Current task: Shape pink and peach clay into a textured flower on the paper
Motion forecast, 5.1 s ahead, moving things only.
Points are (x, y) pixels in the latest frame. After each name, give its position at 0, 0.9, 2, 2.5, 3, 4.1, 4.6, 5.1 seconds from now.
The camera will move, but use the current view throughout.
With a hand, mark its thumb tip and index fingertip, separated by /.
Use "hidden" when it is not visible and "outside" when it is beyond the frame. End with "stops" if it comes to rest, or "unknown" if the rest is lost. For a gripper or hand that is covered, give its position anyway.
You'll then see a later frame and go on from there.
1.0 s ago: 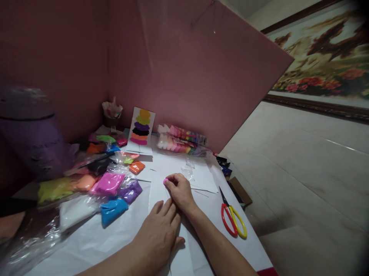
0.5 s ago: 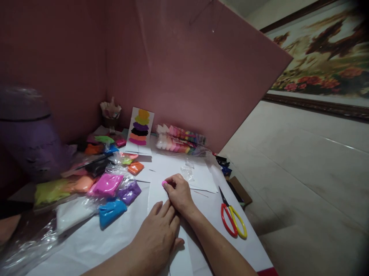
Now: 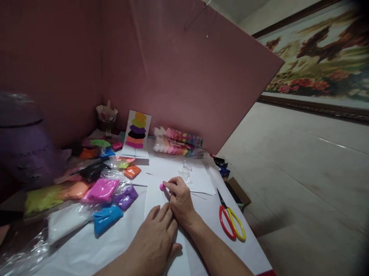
small metal fork: hidden hidden hidden hidden hidden (180, 183) (183, 175) (178, 168)
right hand: (174, 190)/(161, 185) (174, 190)/(160, 185) (167, 188)/(159, 186) (165, 189)/(159, 189) (165, 188)/(158, 190) (184, 191)/(184, 188) (178, 174)/(183, 174) (167, 174)/(175, 168)

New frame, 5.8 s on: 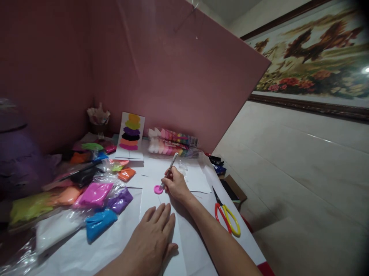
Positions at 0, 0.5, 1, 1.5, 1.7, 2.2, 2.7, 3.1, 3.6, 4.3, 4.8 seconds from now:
small metal fork: (170, 170) (166, 169) (166, 167) (168, 165) (168, 164) (178, 160) (166, 169) (163, 169) (160, 165) (161, 163) (171, 166)
right hand: (163, 180)/(166, 175) (161, 179)/(164, 175) (162, 177)/(164, 172) (164, 174)/(166, 170) (164, 173)/(166, 169) (169, 164)/(173, 163) (159, 177)/(161, 173) (157, 178)/(159, 175) (155, 176)/(157, 175) (156, 171)/(158, 171) (163, 172)/(166, 171)

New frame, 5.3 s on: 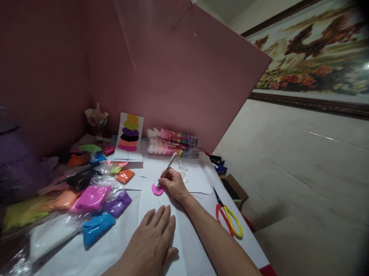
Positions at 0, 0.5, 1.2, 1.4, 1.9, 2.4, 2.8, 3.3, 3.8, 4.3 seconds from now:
small metal fork: (167, 170) (166, 169) (168, 167) (169, 166) (172, 166) (166, 172) (164, 170) (164, 168) (165, 166) (175, 162)
right hand: (159, 180)/(162, 178) (160, 178)/(162, 177) (162, 174)/(164, 173) (162, 173)/(165, 172) (165, 171)/(168, 171) (159, 181)/(161, 179) (158, 181)/(160, 179) (158, 177)/(160, 176) (159, 174)/(161, 174) (166, 166)/(170, 167)

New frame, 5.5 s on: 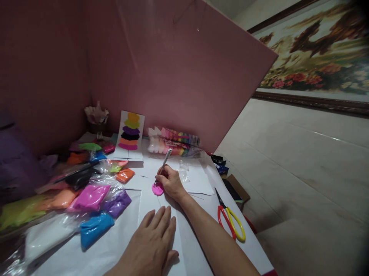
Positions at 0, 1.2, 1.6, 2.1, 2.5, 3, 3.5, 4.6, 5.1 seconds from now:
small metal fork: (163, 168) (170, 164) (175, 165) (170, 168) (169, 167) (178, 163) (173, 164) (175, 174) (175, 175)
right hand: (157, 176)/(158, 176) (162, 169)/(165, 170) (167, 169)/(170, 170) (164, 176)/(165, 175) (164, 174)/(165, 174) (170, 168)/(172, 169) (165, 171)/(168, 171) (165, 183)/(167, 185) (166, 183)/(168, 183)

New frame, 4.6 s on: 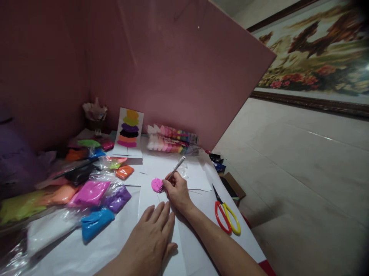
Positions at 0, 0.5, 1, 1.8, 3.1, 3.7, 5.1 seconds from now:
small metal fork: (174, 171) (174, 171) (173, 169) (169, 164) (151, 168) (147, 165) (157, 160)
right hand: (164, 179)/(166, 181) (165, 179)/(167, 180) (166, 178)/(168, 177) (165, 172)/(166, 170) (151, 184)/(152, 184) (148, 180)/(148, 181) (152, 171)/(153, 171)

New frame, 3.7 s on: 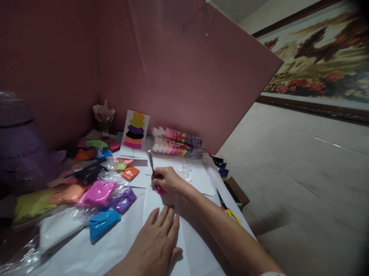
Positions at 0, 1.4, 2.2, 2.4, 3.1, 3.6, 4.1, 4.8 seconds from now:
small metal fork: (152, 167) (163, 162) (159, 167) (158, 166) (161, 160) (164, 168) (162, 167) (163, 160)
right hand: (153, 182)/(153, 183) (158, 173)/(159, 173) (156, 180)/(156, 179) (155, 177)/(155, 178) (157, 168)/(157, 169) (158, 178)/(159, 179) (157, 178)/(157, 179) (158, 168)/(158, 169)

